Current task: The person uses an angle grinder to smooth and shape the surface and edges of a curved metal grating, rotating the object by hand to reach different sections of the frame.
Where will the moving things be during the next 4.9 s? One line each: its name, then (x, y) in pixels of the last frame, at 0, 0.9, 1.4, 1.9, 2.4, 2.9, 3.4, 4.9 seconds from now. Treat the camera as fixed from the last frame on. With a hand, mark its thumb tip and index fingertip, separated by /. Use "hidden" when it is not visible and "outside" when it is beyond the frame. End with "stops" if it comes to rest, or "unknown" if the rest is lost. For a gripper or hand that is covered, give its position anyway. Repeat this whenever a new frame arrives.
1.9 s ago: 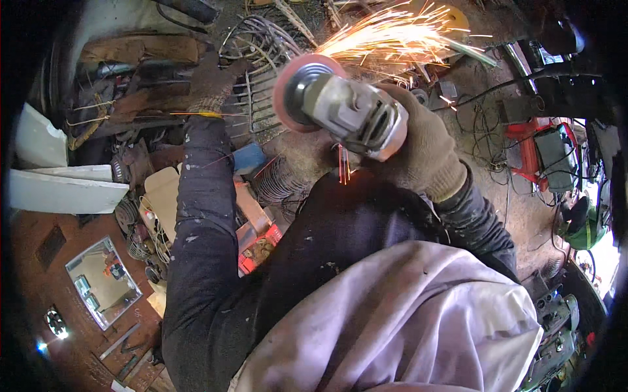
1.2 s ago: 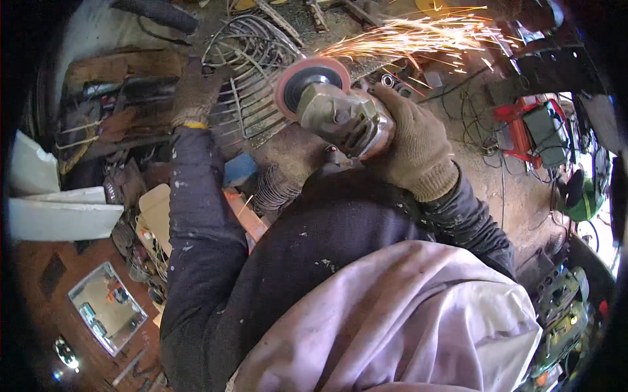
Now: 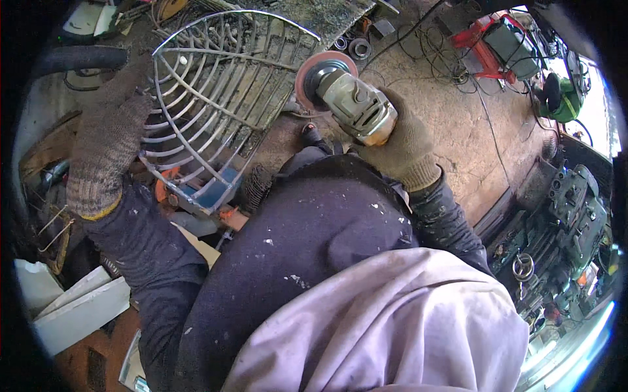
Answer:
orange angle grinder: (355, 104) (347, 107) (342, 101) (338, 105) (345, 98) (348, 101) (344, 104) (341, 106)
curved metal grating: (221, 106) (225, 110) (223, 109) (222, 110) (223, 110) (218, 105) (218, 104) (204, 108)
left hand: (142, 98)/(143, 62) (139, 95)/(143, 58) (142, 86)/(145, 60) (148, 81)/(149, 56) (146, 84)/(147, 56) (143, 94)/(146, 55) (156, 81)/(142, 62) (149, 105)/(145, 74)
right hand: (354, 141)/(380, 91) (353, 139)/(372, 88) (345, 138)/(366, 83) (343, 142)/(368, 87) (344, 140)/(371, 87) (343, 134)/(367, 88) (340, 137)/(358, 89) (338, 148)/(357, 89)

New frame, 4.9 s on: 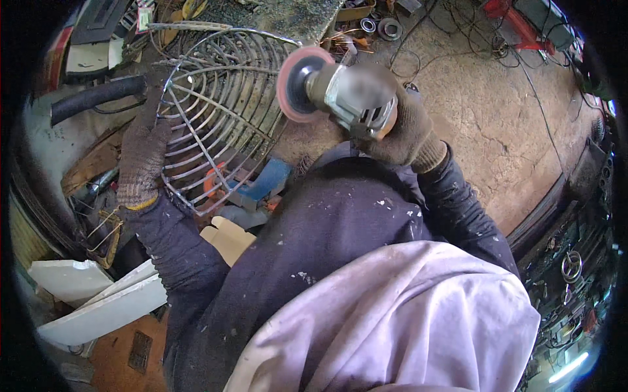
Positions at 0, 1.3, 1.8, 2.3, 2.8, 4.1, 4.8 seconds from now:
orange angle grinder: (353, 96) (346, 91) (355, 75) (359, 89) (347, 79) (485, 38) outside
left hand: (170, 122)/(162, 95) (179, 118)/(172, 90) (172, 119)/(165, 88) (177, 118)/(171, 91) (173, 121)/(169, 90) (177, 201)/(174, 192) (470, 62)/(442, 43)
right hand: (357, 140)/(367, 75) (371, 131)/(384, 63) (373, 124)/(391, 56) (358, 126)/(373, 68) (363, 122)/(376, 59) (471, 84)/(472, 30) unknown

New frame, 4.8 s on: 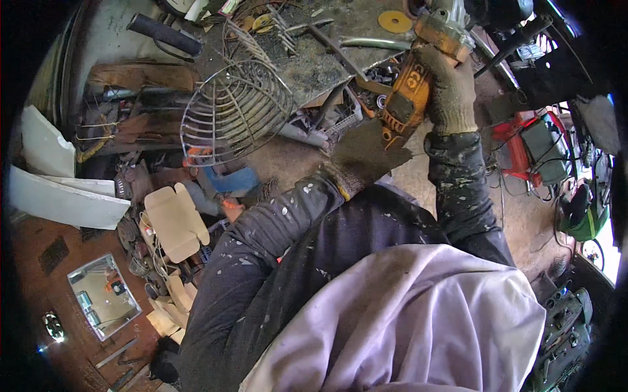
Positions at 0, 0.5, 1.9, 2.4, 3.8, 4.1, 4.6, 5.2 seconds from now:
orange angle grinder: (417, 78) (411, 33) (387, 10) (377, 1) (389, 12) stops
curved metal grating: (235, 113) (235, 113) (239, 117) (216, 108) (347, 138) (349, 150) (336, 127) (305, 105)
left hand: (407, 156)/(397, 136) (430, 132)/(424, 124) (204, 148)/(207, 142) (167, 156)/(173, 145) (305, 131)/(323, 121) (304, 131)/(323, 122) (277, 134)/(278, 116) (273, 108)/(211, 65)
right hand: (425, 49)/(429, 38) (412, 3)/(398, 5) (387, 12)/(386, 5) (380, 10)/outside (451, 66)/(368, 70) (450, 85)/(370, 74) (474, 120)/(415, 74) (441, 63)/(381, 56)

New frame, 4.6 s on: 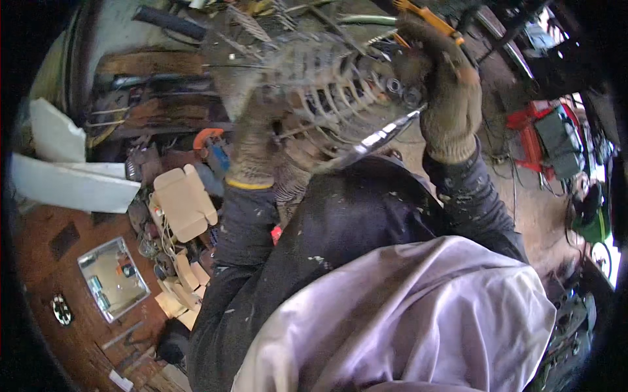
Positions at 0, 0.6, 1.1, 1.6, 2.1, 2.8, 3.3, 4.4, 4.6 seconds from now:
curved metal grating: (334, 98) (332, 84) (323, 84) (318, 89) (336, 94) (375, 105) (378, 92) (238, 59) (231, 60)
left hand: (274, 105)/(277, 89) (254, 71)/(199, 38) (243, 68)/(189, 29) (239, 73)/(180, 37) (219, 68)/(183, 33) (296, 66)/(323, 61) (320, 106)/(312, 84) (181, 91)/(175, 87) (173, 87)/(174, 87)
right hand: (463, 76)/(404, 38) (437, 32)/(377, 29) (394, 34)/(393, 8) (385, 32)/(383, 8) (386, 30)/(389, 5) (489, 93)/(425, 75) (469, 70)/(421, 71) (352, 79)/(330, 82) (341, 80)/(321, 87)

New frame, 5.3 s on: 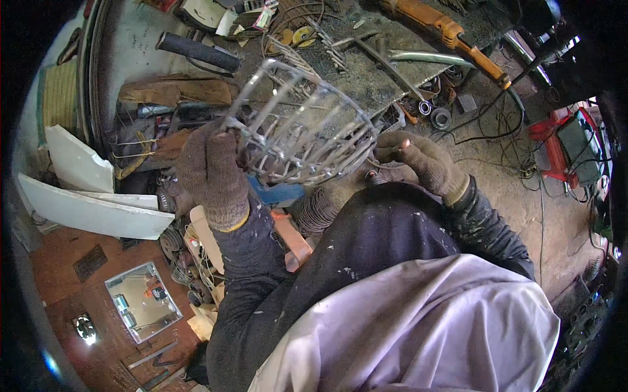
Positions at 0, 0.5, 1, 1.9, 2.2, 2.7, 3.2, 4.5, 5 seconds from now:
orange angle grinder: (437, 24) (437, 24) (437, 24) (437, 24) (433, 23) (430, 21) (413, 24) (412, 71) (519, 113)
curved metal grating: (299, 125) (303, 110) (297, 100) (328, 83) (330, 79) (319, 81) stops
left hand: (216, 132)/(218, 125) (226, 112)/(236, 98) (240, 63)/(250, 63) (310, 37)/(300, 36) (310, 54)/(293, 40) (355, 130)/(345, 119) (434, 92)/(411, 75) (466, 139)/(456, 94) (522, 182)/(524, 132)
right hand: (401, 145)/(378, 144) (407, 180)/(401, 157) (401, 165)/(396, 146) (445, 111)/(451, 92) (486, 56)/(498, 53) (468, 77)/(458, 74) (445, 113)/(441, 84) (457, 198)/(458, 141) (508, 138)/(507, 95)

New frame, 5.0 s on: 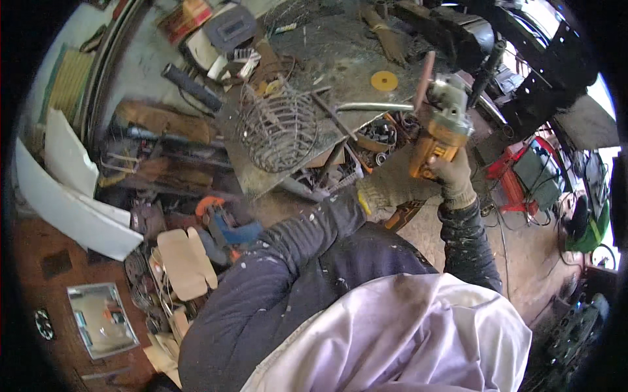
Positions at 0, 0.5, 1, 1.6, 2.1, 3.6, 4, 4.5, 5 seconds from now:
orange angle grinder: (439, 137) (435, 146) (420, 151) (340, 154) (301, 160) (294, 161) (291, 166) (284, 165) (280, 170)
curved metal grating: (279, 127) (279, 127) (290, 131) (261, 154) (256, 160) (242, 165) stops
left hand: (444, 193)/(446, 152) (341, 139)/(333, 128) (301, 93)/(278, 92) (221, 151)/(223, 159) (218, 166)/(221, 169) (217, 181)/(203, 176) (214, 172)/(207, 173) (223, 171)/(209, 174) (224, 177)/(207, 174)
right hand: (425, 157)/(430, 126) (436, 152)/(442, 126) (418, 164)/(426, 139) (344, 198)/(358, 154) (324, 205)/(337, 159) (317, 208)/(327, 160) (321, 210)/(329, 163) (315, 211)/(321, 163) (319, 217)/(324, 161)

